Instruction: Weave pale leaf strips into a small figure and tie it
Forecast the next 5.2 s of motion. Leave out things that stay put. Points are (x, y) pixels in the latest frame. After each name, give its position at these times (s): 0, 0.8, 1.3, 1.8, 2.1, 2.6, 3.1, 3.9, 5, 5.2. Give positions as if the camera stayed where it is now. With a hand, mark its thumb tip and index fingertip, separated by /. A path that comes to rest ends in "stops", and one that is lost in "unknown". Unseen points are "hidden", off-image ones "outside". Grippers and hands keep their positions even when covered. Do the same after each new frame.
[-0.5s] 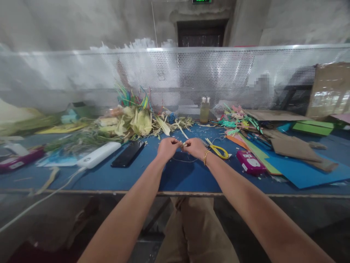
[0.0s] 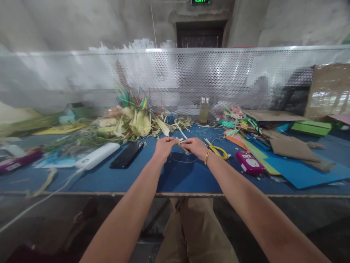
pale leaf strip: (182, 143) (179, 135) (168, 131) (182, 133) (184, 130) (184, 133) stops
left hand: (181, 140)/(178, 143) (182, 139)/(180, 139) (170, 132)/(168, 132) (186, 137)/(181, 135) (189, 134)/(186, 135) (186, 134)/(185, 137) (186, 137)/(185, 139) (182, 134)/(182, 135) (184, 136)/(183, 138) (187, 135)/(183, 138)
right hand: (180, 146)/(180, 148) (181, 142)/(183, 140) (179, 151)/(180, 148) (181, 135)/(182, 138) (184, 127)/(183, 128) (184, 133)/(184, 132) (185, 136)/(185, 136) (187, 136)/(187, 137) (184, 135)/(187, 137) (184, 136)/(186, 137)

